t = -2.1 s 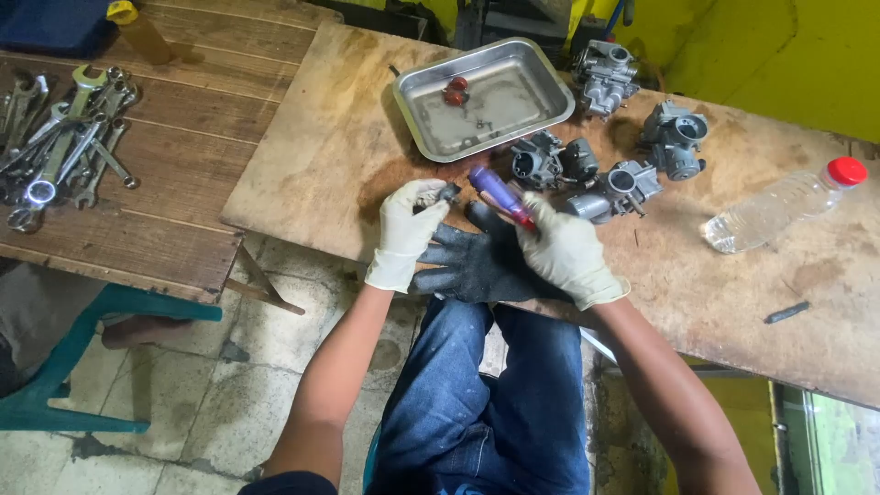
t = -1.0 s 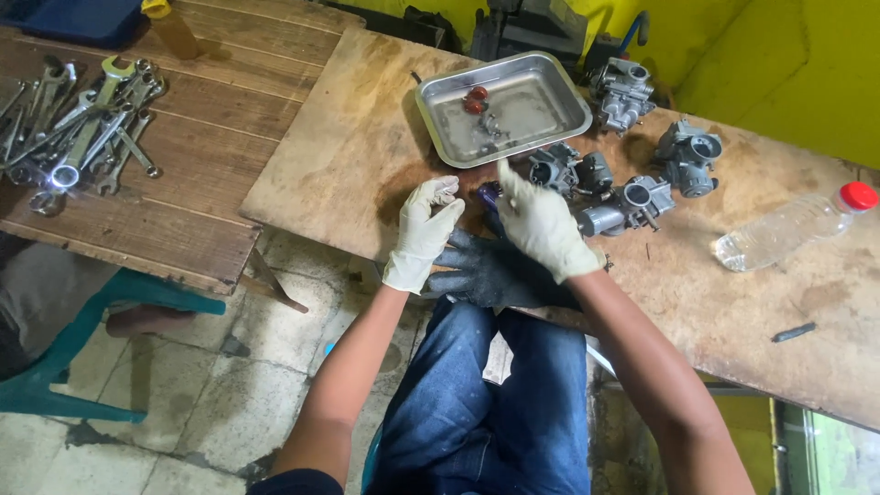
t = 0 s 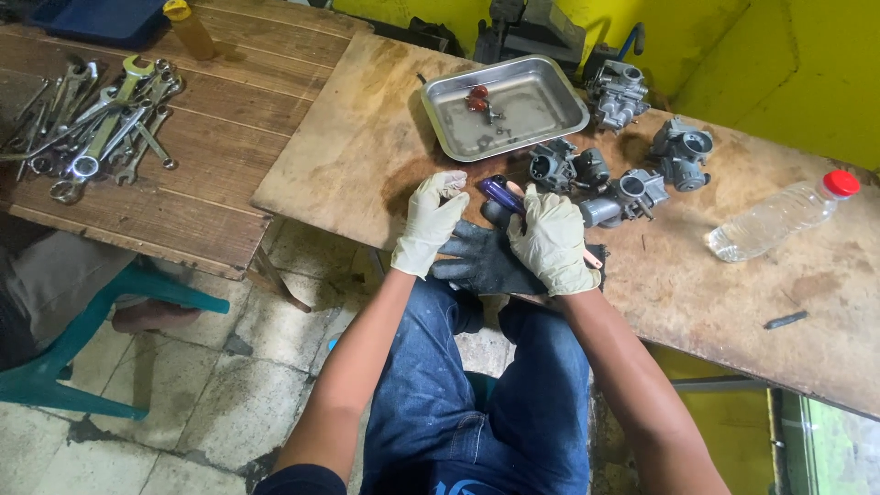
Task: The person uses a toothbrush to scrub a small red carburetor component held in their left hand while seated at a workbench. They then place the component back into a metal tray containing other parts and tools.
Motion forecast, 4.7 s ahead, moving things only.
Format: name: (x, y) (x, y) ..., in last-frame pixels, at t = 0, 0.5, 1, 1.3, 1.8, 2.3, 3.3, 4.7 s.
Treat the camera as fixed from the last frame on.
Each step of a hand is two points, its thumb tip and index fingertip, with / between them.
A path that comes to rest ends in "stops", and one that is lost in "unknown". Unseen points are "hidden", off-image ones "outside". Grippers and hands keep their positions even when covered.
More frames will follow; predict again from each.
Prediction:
purple and red screwdriver: (506, 198) (506, 198) (506, 198) (506, 198) (506, 198) (506, 198) (509, 182) (455, 130)
pink toothbrush: (554, 224) (554, 224) (554, 224) (554, 224) (554, 224) (526, 207) (545, 170) (495, 125)
right hand: (517, 219)/(530, 185) (514, 222)/(522, 197) (505, 173)/(506, 179) (493, 162)/(496, 172) (509, 135)/(516, 126) (541, 243)/(557, 218) (545, 207)/(547, 174) (504, 259)/(511, 216)

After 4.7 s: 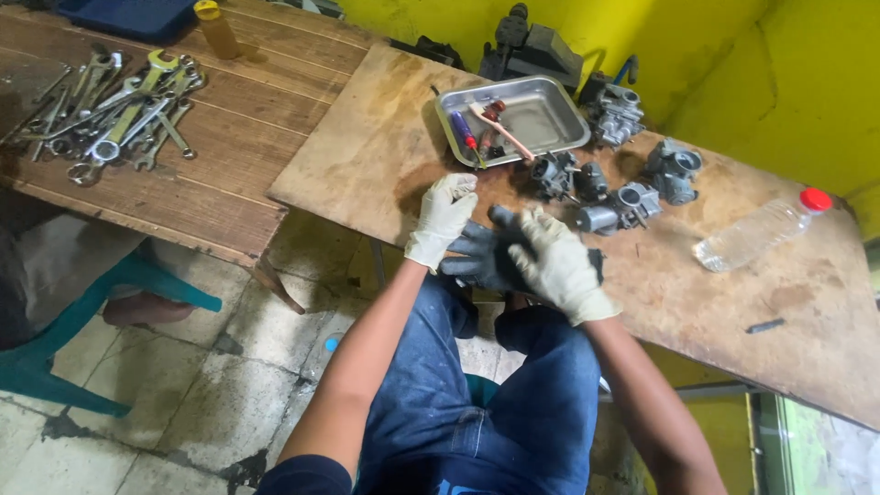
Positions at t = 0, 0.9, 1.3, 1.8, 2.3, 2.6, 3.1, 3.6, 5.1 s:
right hand: (512, 254)/(520, 214) (511, 265)/(531, 232) (498, 268)/(506, 226) stops

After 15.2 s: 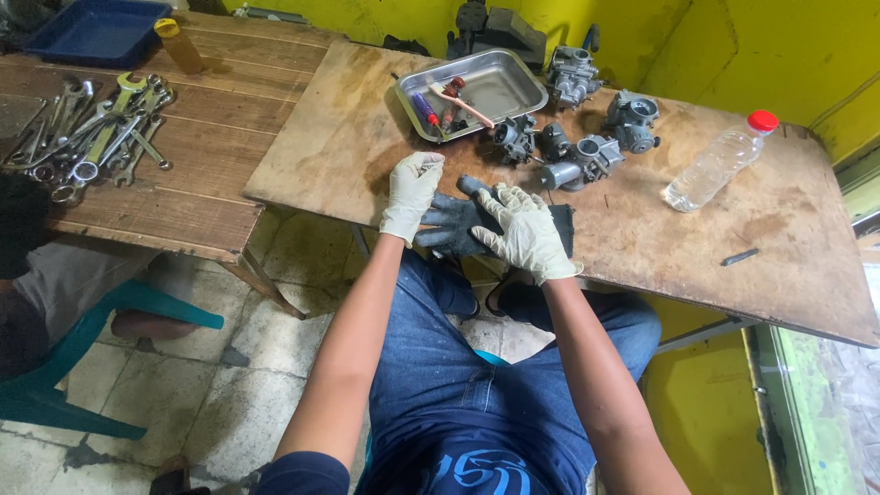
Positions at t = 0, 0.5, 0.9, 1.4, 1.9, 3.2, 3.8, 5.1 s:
dark grey work glove: (491, 227) (492, 228) (492, 225) (474, 197) (470, 182) (473, 210) (475, 178) (479, 203)
left hand: (444, 170)/(444, 156) (440, 161)/(440, 153) (424, 154)/(423, 143) (404, 146)/(409, 139) (403, 147)/(410, 141) (379, 145)/(383, 142) (381, 145)/(383, 141) (366, 147)/(379, 139)
right hand: (472, 233)/(479, 193) (464, 254)/(456, 203) (464, 238)/(457, 201) (447, 199)/(445, 165) (439, 179)/(453, 144) (454, 234)/(455, 198) (454, 185)/(466, 149) (460, 219)/(474, 183)

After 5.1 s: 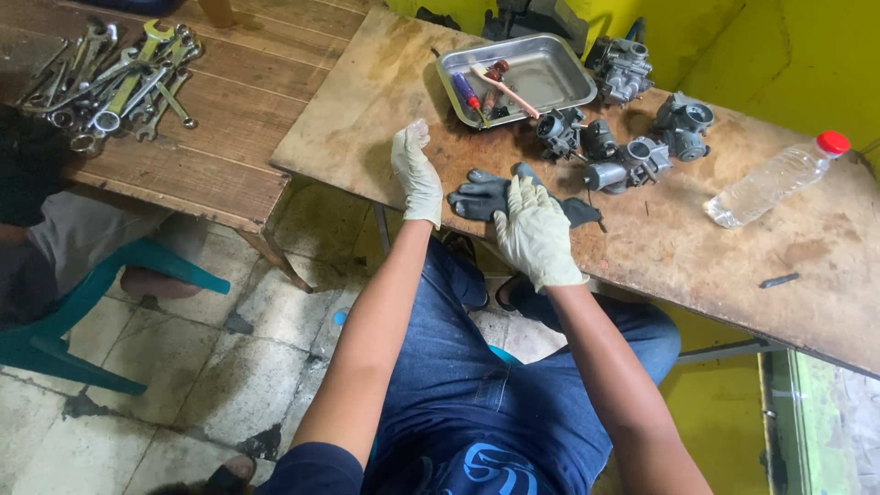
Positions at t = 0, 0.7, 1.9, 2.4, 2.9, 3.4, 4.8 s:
dark grey work glove: (518, 201) (530, 182) (530, 201) (520, 204) (495, 180) (498, 174) (512, 192)
right hand: (496, 216)/(515, 178) (504, 183)/(527, 149) (507, 222)/(519, 184) (485, 226)/(481, 188) (455, 192)/(452, 157) (459, 178)/(462, 145) (472, 203)/(488, 160)

